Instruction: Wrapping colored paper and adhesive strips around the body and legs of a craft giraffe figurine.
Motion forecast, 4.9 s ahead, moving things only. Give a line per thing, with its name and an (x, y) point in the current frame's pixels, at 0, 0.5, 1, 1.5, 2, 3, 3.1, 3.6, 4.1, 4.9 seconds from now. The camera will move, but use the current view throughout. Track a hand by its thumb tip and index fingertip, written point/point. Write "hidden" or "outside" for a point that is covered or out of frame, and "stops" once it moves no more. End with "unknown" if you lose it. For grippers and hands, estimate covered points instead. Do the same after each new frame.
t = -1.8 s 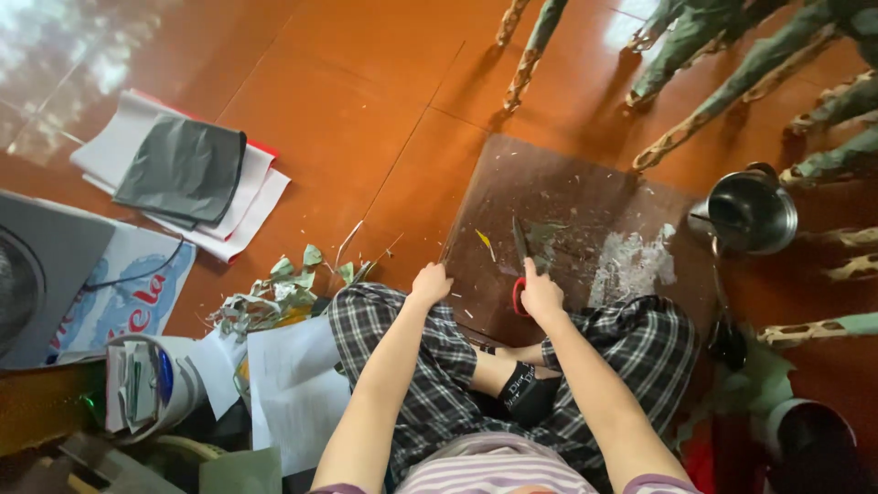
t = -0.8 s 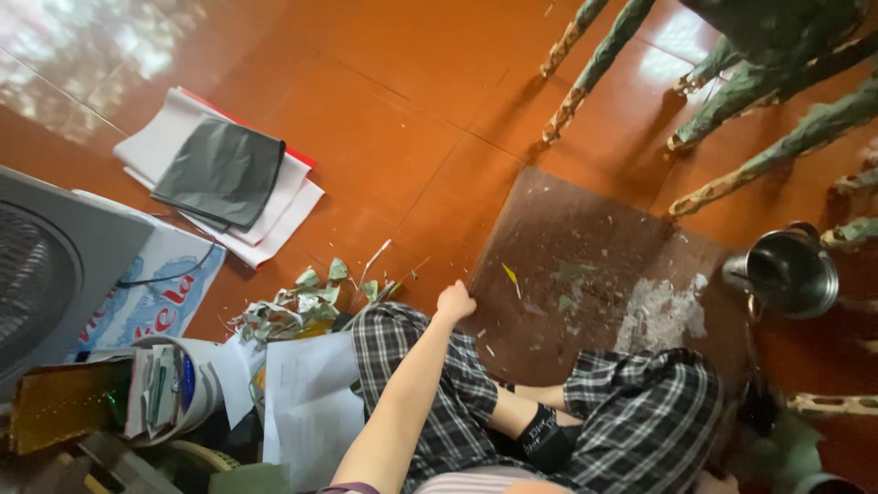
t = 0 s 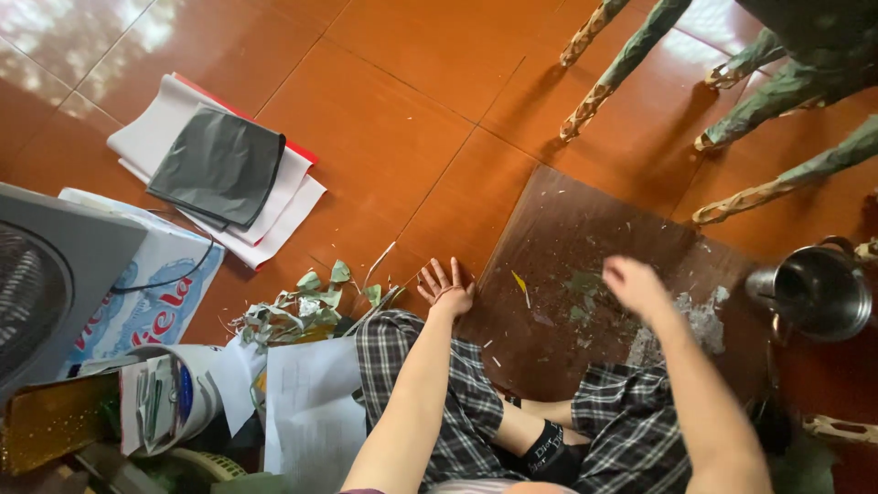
woven giraffe figurine with green paper: (809, 41) outside (689, 23) (791, 298) (752, 304) (674, 315) (671, 311) (678, 297) (682, 263) (655, 224)
left hand: (476, 285)/(452, 258) (478, 280)/(449, 254) (481, 283)/(450, 258) (531, 308)/(525, 267) (512, 305)/(510, 284) (467, 275)/(463, 255) (468, 274)/(460, 251) (468, 276)/(464, 259) (471, 289)/(469, 273) (469, 289)/(464, 276)
right hand: (603, 275)/(602, 264) (634, 27)/(679, 0) (588, 70)/(615, 45) (546, 246)/(568, 228) (650, 356)/(655, 363) (590, 299)/(611, 282) (588, 303)/(621, 282) (605, 300)/(632, 289) (592, 310)/(613, 300) (598, 308)/(622, 301)

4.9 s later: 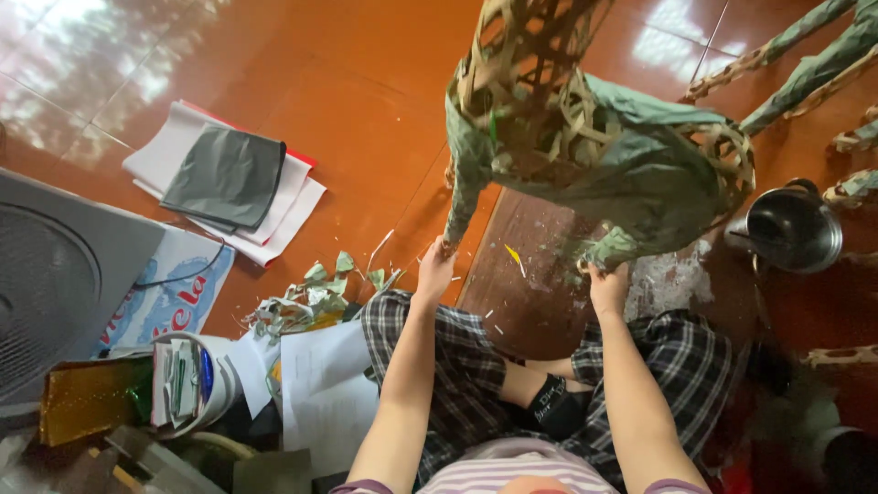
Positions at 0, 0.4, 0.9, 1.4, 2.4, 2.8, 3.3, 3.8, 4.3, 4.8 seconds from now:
woven giraffe figurine with green paper: (590, 151) (590, 147) (584, 149) (583, 155) (586, 150) (592, 152) (603, 156) (594, 166) (600, 158) (610, 147)
left hand: (456, 254)/(450, 242) (448, 239)/(429, 212) (482, 159)/(458, 151) (445, 167)/(437, 164) (492, 172)/(460, 152) (487, 164)/(461, 148) (493, 165)/(473, 150) (453, 213)/(432, 189) (459, 234)/(447, 207) (451, 236)/(427, 206)
right hand: (590, 262)/(615, 252) (580, 264)/(613, 249) (575, 264)/(606, 249) (579, 263)/(605, 248) (579, 260)/(602, 246) (582, 259)/(604, 246) (587, 260)/(613, 255) (590, 241)/(613, 227) (605, 239)/(628, 234) (588, 254)/(604, 248)

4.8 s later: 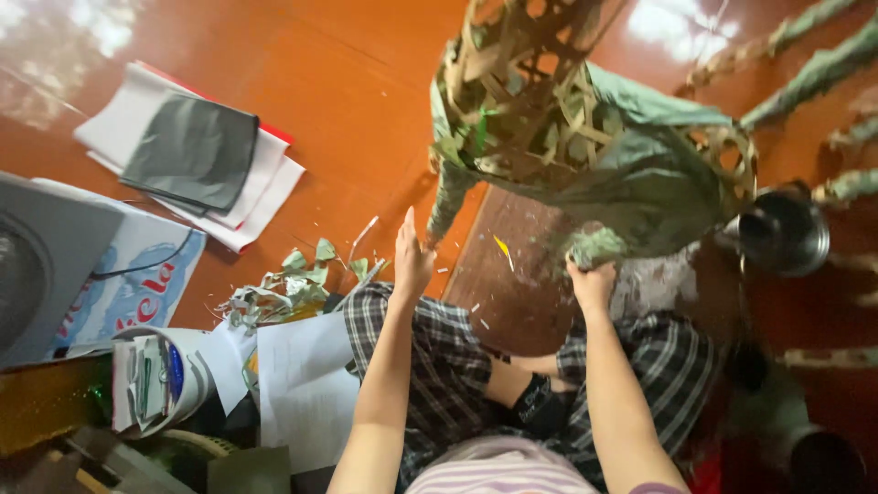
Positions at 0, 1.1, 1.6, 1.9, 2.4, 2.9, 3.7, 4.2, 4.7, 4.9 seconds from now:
woven giraffe figurine with green paper: (590, 151) (576, 137) (591, 167) (567, 163) (569, 163) (543, 167) (555, 127) (486, 151) (480, 126) (473, 72)
left hand: (432, 234)/(409, 203) (433, 123)/(423, 81) (411, 206)/(395, 173) (431, 227)/(408, 186) (422, 212)/(421, 198) (415, 213)/(414, 198) (379, 208)/(367, 194) (390, 190)/(381, 169) (443, 158)/(473, 175) (444, 165)/(467, 173)
right hand: (567, 256)/(582, 250) (558, 248)/(584, 237) (573, 232)/(596, 209) (561, 232)/(590, 211) (566, 221)/(586, 209) (559, 212)/(583, 200) (533, 219)/(559, 200) (458, 190)/(466, 186) (506, 256)/(504, 248) (484, 241)/(496, 213)

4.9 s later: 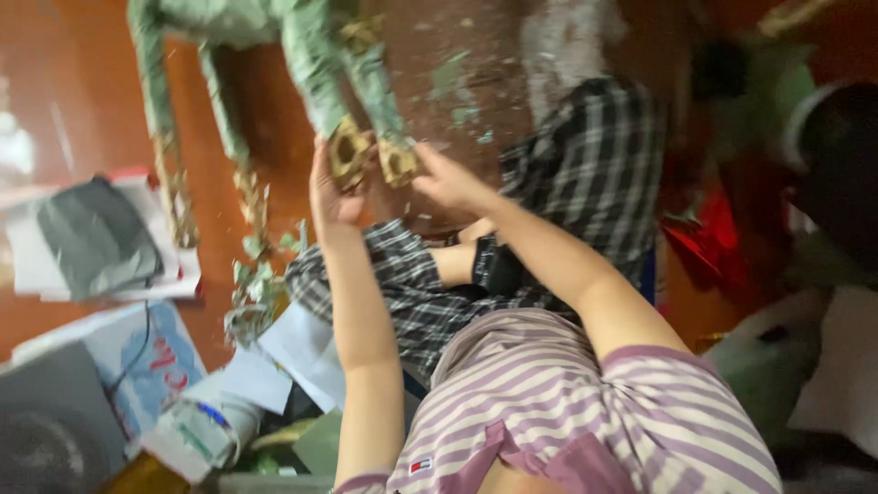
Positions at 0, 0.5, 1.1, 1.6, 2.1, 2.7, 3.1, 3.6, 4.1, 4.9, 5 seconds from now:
woven giraffe figurine with green paper: (261, 21) outside stops
dark gray paper piece: hidden hidden hidden hidden hidden hidden hidden hidden (860, 149) (828, 51) (769, 46)
left hand: (317, 138)/(347, 128) (432, 166)/(455, 154) (523, 188)/(522, 185) (518, 185)/(522, 181) (522, 188)/(525, 184) (526, 188)/(530, 186) (518, 188)/(519, 187) (519, 186)/(521, 185) (511, 186)/(509, 193) (501, 197)/(498, 181) (494, 201)/(490, 186)
right hand: (414, 181)/(409, 144) (532, 111)/(539, 76) (779, 77)/(781, 75) outside outside (688, 23)/outside (847, 134)/(853, 139) (854, 168)/(856, 175) (863, 140)/outside (777, 69)/(802, 64) (731, 79)/(746, 70)

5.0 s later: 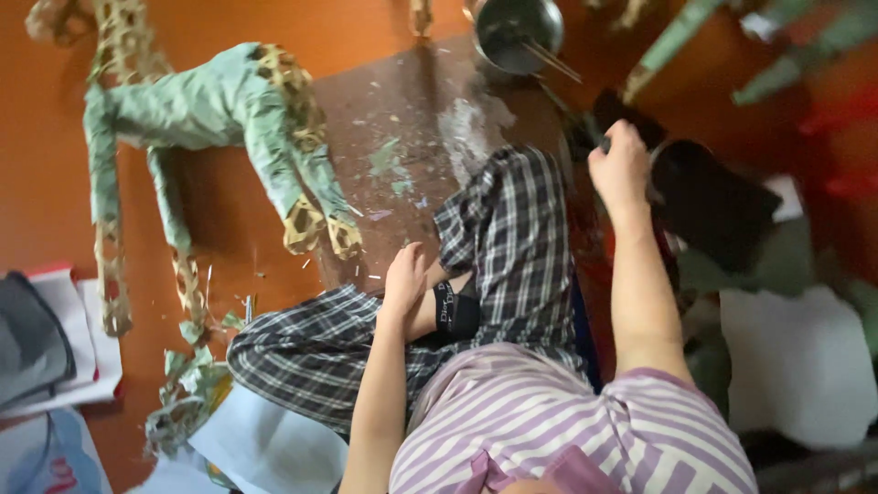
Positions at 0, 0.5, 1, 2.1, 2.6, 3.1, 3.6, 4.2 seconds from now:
dark gray paper piece: (620, 121) (401, 255) (395, 184) (360, 255) (346, 264) (331, 265) (301, 255) (323, 243)
folded dark gray paper piece: hidden hidden (381, 260) (256, 247) stops
left hand: (422, 257)/(418, 244) (392, 265)/(359, 225) (333, 276)/(327, 267) (334, 273)/(315, 263) (308, 278)/(320, 265) (286, 283)/(304, 268) (324, 274)/(302, 255) (315, 241)/(301, 234)
right hand: (599, 146)/(608, 139) (394, 256)/(394, 243) (415, 163)/(416, 123) (383, 235)/(375, 215) (362, 231)/(357, 212) (394, 240)/(360, 210) (329, 235)/(330, 227) (327, 217)/(336, 210)

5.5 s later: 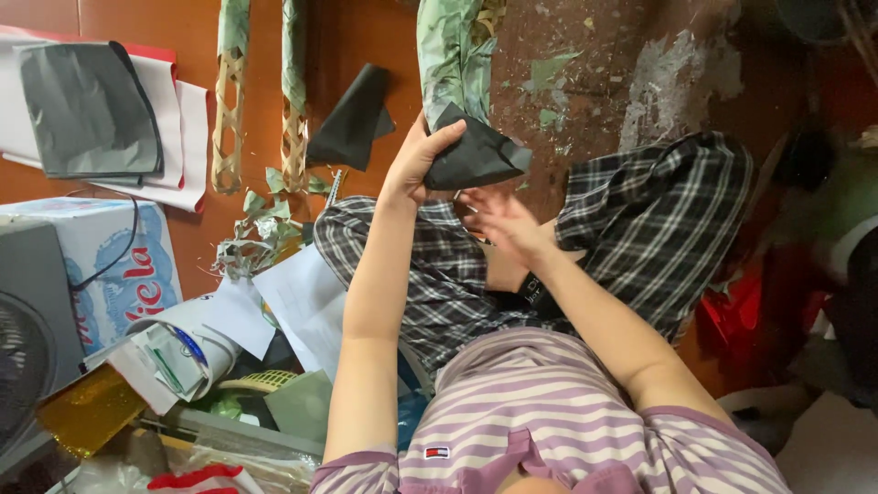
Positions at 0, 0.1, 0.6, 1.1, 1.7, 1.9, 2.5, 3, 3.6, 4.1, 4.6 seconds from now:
dark gray paper piece: (473, 155) (475, 154) (452, 154) (449, 165) (434, 145) (423, 143) (416, 140) (421, 135) (417, 135) (440, 140) (472, 147)
black paper sheets: outside outside outside outside outside outside outside outside (798, 417) stops
white and red paper strip: outside outside outside outside outside outside outside outside outside outside (697, 282)
left hand: (460, 126)/(455, 101) (460, 123)/(456, 101) (448, 115)/(457, 105) (430, 118)/(458, 112) (438, 106)/(465, 107) (429, 104)/(456, 103) (422, 103)/(448, 124) (424, 101)/(448, 108) (419, 102)/(445, 112) (537, 171)/(535, 153) (590, 243)/(597, 217)
right hand: (481, 213)/(480, 175) (454, 188)/(444, 175) (460, 117)/(499, 82) (419, 92)/(479, 21) (557, 63)/(623, 10) (793, 200)/(810, 192) (858, 332)/outside outside (847, 362)/(874, 369) (702, 302)/(695, 293) (721, 258)/(738, 256)

